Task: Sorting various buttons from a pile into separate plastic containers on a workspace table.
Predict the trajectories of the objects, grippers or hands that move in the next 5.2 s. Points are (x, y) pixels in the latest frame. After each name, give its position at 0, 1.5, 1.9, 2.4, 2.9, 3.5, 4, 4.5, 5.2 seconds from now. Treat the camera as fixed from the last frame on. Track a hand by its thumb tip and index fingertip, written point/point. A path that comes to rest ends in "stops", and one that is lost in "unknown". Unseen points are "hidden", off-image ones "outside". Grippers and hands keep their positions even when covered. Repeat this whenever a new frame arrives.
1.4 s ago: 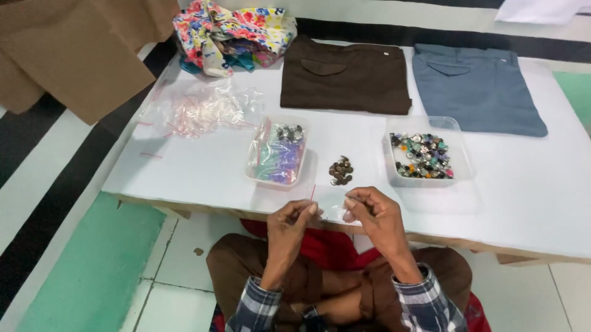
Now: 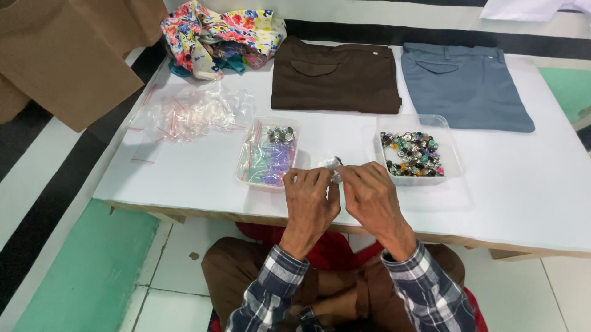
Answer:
small clear zip bag: (330, 168) (337, 210) (324, 178) (321, 172) (324, 171) (323, 166) (320, 170) stops
pile of brown buttons: (337, 161) (337, 161) (337, 161) (337, 161) (336, 172) (330, 177) stops
left hand: (331, 183)/(333, 175) (330, 205)/(333, 201) (314, 185)/(315, 182) (310, 180)/(311, 176) (313, 176)/(313, 172) (315, 173)/(316, 167) (309, 172)/(308, 167) (312, 174)/(312, 169) (314, 170)/(315, 166)
right hand: (345, 178)/(335, 171) (357, 195)/(352, 196) (339, 182)/(330, 162) (346, 179)/(340, 168) (345, 176)/(338, 175) (331, 165)/(322, 157) (347, 173)/(331, 154) (352, 172)/(344, 165) (336, 163)/(324, 155)

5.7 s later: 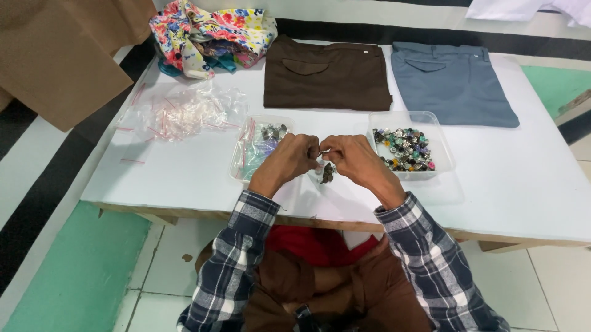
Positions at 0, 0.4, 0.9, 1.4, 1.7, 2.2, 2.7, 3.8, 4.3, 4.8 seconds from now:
right hand: (330, 155)/(318, 151) (335, 159)/(322, 152) (333, 155)/(324, 146) (337, 175)/(323, 162) (337, 171)/(329, 164) (331, 173)/(324, 167) (331, 165)/(328, 157) (327, 184)/(320, 175) (328, 180)/(320, 178) (331, 167)/(327, 161)

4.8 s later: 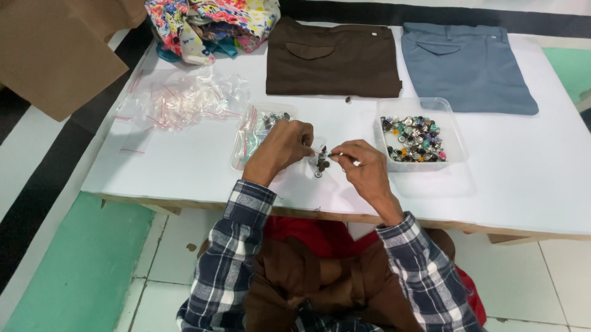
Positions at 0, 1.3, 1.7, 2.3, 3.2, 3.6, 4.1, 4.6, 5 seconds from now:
right hand: (336, 157)/(332, 151) (330, 157)/(322, 156) (333, 157)/(324, 153) (339, 159)/(330, 154) (326, 136)/(320, 135) (345, 170)/(340, 163) (331, 172)/(319, 165) (337, 165)/(329, 161) (339, 141)/(338, 126)

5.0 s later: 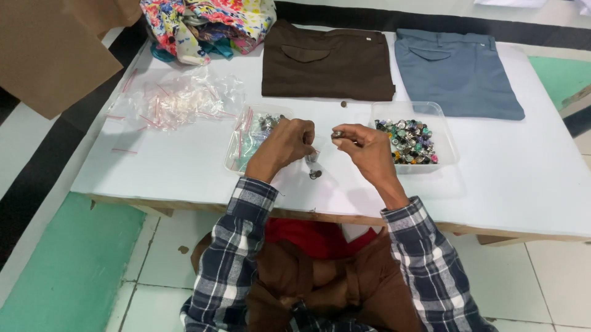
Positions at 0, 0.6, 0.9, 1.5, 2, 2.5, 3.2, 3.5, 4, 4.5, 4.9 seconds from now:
small clear zip bag: (312, 156) (307, 153) (306, 149) (308, 153) (314, 155) (323, 151) (333, 154) (336, 159) (325, 140) (265, 132) (262, 134)
pile of brown buttons: (315, 174) (315, 174) (313, 173) (336, 148) (314, 158) (324, 156) (334, 159) (336, 163) (326, 146) (268, 134) (264, 137)
left hand: (308, 152)/(309, 146) (302, 151)/(301, 146) (300, 149)/(300, 145) (303, 152)/(302, 147) (310, 153)/(309, 148) (317, 154)/(319, 110) (333, 154)/(334, 144) (332, 154)/(333, 154) (319, 130)/(318, 125) (255, 132)/(248, 121) (249, 132)/(250, 117)
right hand: (335, 143)/(334, 127) (333, 154)/(328, 147) (316, 176)/(310, 168) (335, 154)/(333, 144) (327, 143)/(321, 130) (335, 154)/(330, 153) (342, 148)/(342, 134) (342, 150)/(342, 141) (323, 144)/(324, 128) (270, 135)/(279, 114) (270, 149)/(267, 127)

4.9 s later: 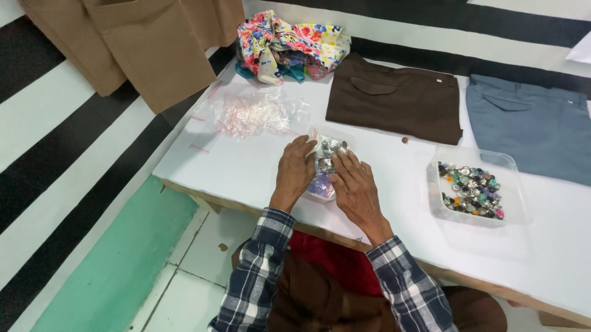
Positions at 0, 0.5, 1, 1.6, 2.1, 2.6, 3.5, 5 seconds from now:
left hand: (312, 156)/(316, 143) (311, 156)/(314, 146) (313, 159)/(315, 149) (382, 154)/(387, 144) (432, 177)/(449, 165) (439, 188)/(444, 190) (450, 191)/(456, 193) (451, 200)/(455, 195)
right hand: (330, 176)/(332, 156) (331, 177)/(330, 158) (334, 176)/(333, 158) (461, 175)/(453, 164) (451, 181)/(455, 187) (476, 194)/(468, 197) (484, 190)/(478, 194) (473, 205)/(469, 204)

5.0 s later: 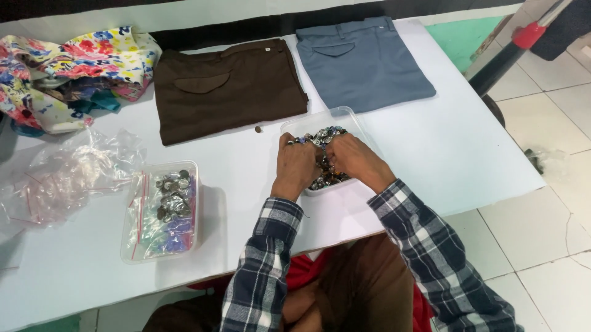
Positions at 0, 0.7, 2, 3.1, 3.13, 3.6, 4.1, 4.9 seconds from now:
brown metal-backed button: hidden (309, 146) (236, 186) stops
brown metal-backed button: hidden (315, 148) (245, 183) stops
left hand: (313, 168)/(315, 160) (311, 154)/(312, 141) (238, 186)/(238, 180) (302, 157)/(311, 149) (302, 156)/(312, 147) (312, 153)/(316, 142) (313, 154)/(320, 150) (312, 161)/(317, 159)
right hand: (334, 161)/(332, 162) (320, 153)/(311, 145) (252, 182)/(245, 179) (320, 143)/(317, 143) (320, 145)/(318, 144) (326, 146)/(320, 147) (346, 150)/(343, 149) (350, 146)/(346, 152)

